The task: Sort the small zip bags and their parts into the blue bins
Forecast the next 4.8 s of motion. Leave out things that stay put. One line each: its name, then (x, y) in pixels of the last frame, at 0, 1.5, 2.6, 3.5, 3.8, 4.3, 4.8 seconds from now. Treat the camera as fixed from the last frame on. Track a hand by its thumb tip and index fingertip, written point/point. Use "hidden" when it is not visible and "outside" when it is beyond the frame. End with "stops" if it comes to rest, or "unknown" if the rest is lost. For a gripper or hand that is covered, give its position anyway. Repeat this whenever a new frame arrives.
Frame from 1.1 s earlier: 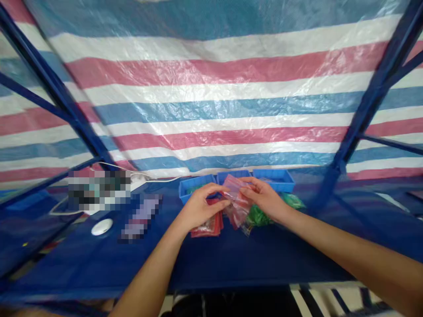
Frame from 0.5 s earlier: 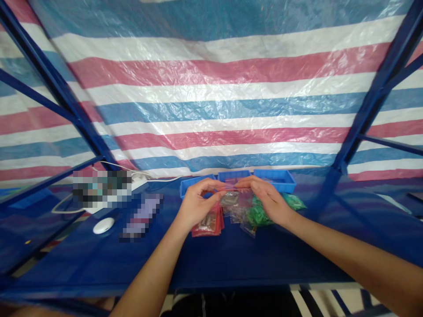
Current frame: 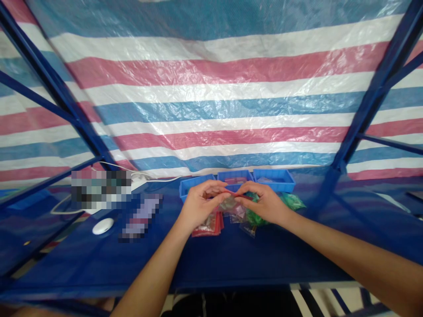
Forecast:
red zip bag: (231, 193) (237, 187) (237, 181) (230, 186) (229, 188) (234, 192) (229, 198)
left hand: (230, 196)/(227, 186) (229, 193)/(230, 191) (227, 191)/(224, 185) (225, 189)/(229, 188) (225, 188)/(228, 186) (231, 194)/(232, 187) (228, 192)/(226, 180)
right hand: (238, 200)/(236, 197) (241, 193)/(240, 195) (242, 189)/(246, 191) (241, 189)/(235, 190) (242, 188)/(242, 181) (240, 192)/(240, 190) (236, 206)/(234, 200)

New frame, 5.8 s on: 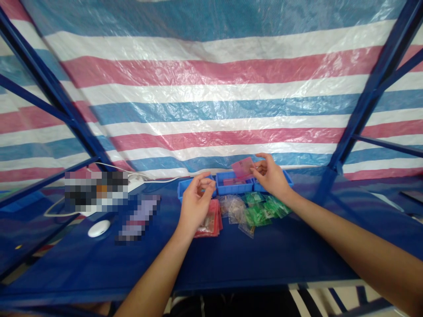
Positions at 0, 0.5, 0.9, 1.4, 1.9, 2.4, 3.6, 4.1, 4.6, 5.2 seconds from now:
red zip bag: (243, 169) (228, 188) (232, 192) (226, 189) (229, 193) (239, 171) (234, 179) (234, 174) (232, 179) (234, 179)
left hand: (214, 183)/(211, 174) (227, 192)/(226, 176) (229, 194)/(229, 190) (223, 189)/(218, 178) (221, 189)/(215, 176) (218, 185)/(212, 173) (220, 187)/(216, 176) stops
right hand: (253, 169)/(255, 156) (241, 192)/(234, 186) (238, 195)/(237, 187) (236, 197)/(235, 189) (240, 190)/(234, 188) (243, 178)/(241, 164) (238, 182)/(235, 181) (237, 166)/(234, 175) (234, 175)/(234, 177) (240, 174)/(243, 175)

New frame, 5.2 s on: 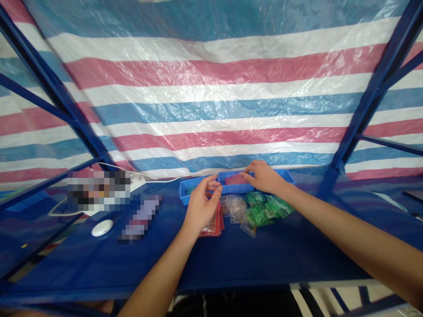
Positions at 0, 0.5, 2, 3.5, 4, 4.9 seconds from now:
left hand: (221, 187)/(219, 177) (222, 188)/(221, 179) (225, 195)/(229, 188) (231, 205)/(233, 197) stops
right hand: (241, 174)/(244, 175) (235, 185)/(244, 186) (239, 211)/(233, 211) (236, 205)/(233, 194) (235, 210)/(232, 198) (236, 208)/(232, 195)

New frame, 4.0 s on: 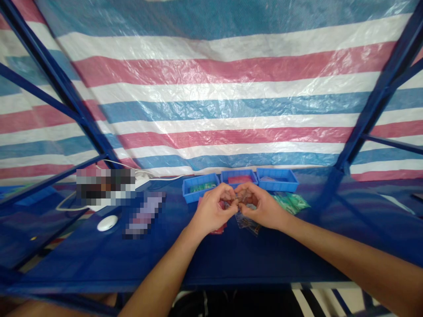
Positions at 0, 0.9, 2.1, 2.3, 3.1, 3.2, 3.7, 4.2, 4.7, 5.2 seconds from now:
small clear zip bag: (237, 202) (237, 201) (239, 201) (239, 200) (236, 192) (237, 191) (238, 193) (240, 190) (235, 191) (233, 192)
left hand: (236, 204)/(235, 199) (237, 203)/(235, 196) (241, 205)/(238, 193) (239, 202)/(235, 192) (232, 192)/(238, 190) (233, 193)/(237, 189) (237, 194)/(234, 190) (239, 198)/(241, 188) (236, 197)/(242, 190) (231, 193)/(233, 180)
right hand: (238, 208)/(236, 196) (240, 205)/(236, 192) (240, 206)/(239, 198) (238, 202)/(239, 196) (239, 197)/(239, 191) (241, 193)/(244, 187) (241, 195)/(241, 191) (243, 191)/(246, 189) (242, 195)/(234, 191) (241, 197)/(234, 196)

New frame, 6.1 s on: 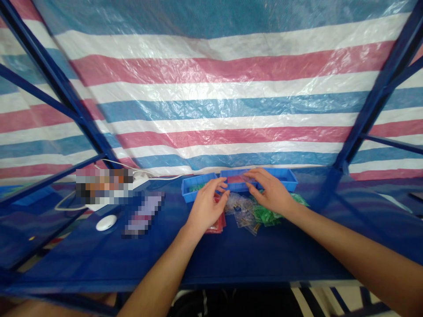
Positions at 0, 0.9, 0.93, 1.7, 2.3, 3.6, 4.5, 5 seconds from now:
small clear zip bag: (248, 180) (265, 178) (265, 178) (268, 177) stops
small clear zip bag: hidden (235, 202) (235, 202) (233, 201) (235, 199) (238, 196) (235, 198) (238, 195)
left hand: (228, 192)/(229, 179) (230, 202)/(234, 204) (230, 202)/(235, 204) (230, 208)/(234, 199) (233, 195)/(238, 188) (236, 199)/(238, 182) (234, 203)/(238, 185) (235, 198)/(236, 179)
right hand: (249, 186)/(242, 176) (261, 174)/(266, 177) (261, 174)/(265, 177) (242, 199)/(236, 195) (240, 205)/(234, 188) (240, 198)/(237, 189) (238, 202)/(236, 191) (239, 198)/(239, 189)

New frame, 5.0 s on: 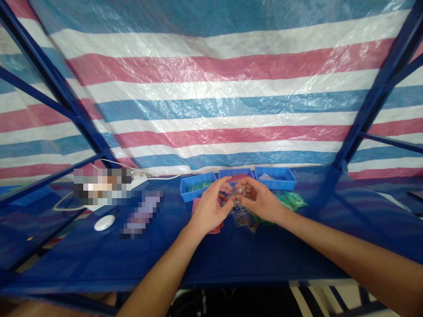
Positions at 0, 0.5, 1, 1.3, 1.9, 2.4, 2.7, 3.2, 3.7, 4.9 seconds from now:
small clear zip bag: (236, 195) (233, 198) (236, 194) (233, 196) (233, 194) (232, 190) (231, 189) (253, 177) (266, 175) (266, 177)
small clear zip bag: hidden hidden hidden hidden hidden hidden hidden (236, 202) (236, 202) (235, 190)
left hand: (233, 198)/(234, 179) (237, 202)/(240, 191) (234, 196)/(238, 196) (233, 196)/(234, 188) (238, 200)/(241, 189) (230, 194)/(235, 190) (230, 194)/(230, 184) (229, 197)/(234, 194) (232, 206)/(236, 201) (234, 196)/(234, 188)
right hand: (237, 198)/(237, 190) (236, 197)/(237, 180) (240, 192)/(237, 181) (236, 199)/(234, 193) (239, 192)/(238, 190) (239, 193)/(233, 192) (238, 195)/(230, 193) (252, 178)/(247, 175) (263, 172)/(270, 180) (239, 197)/(237, 185)

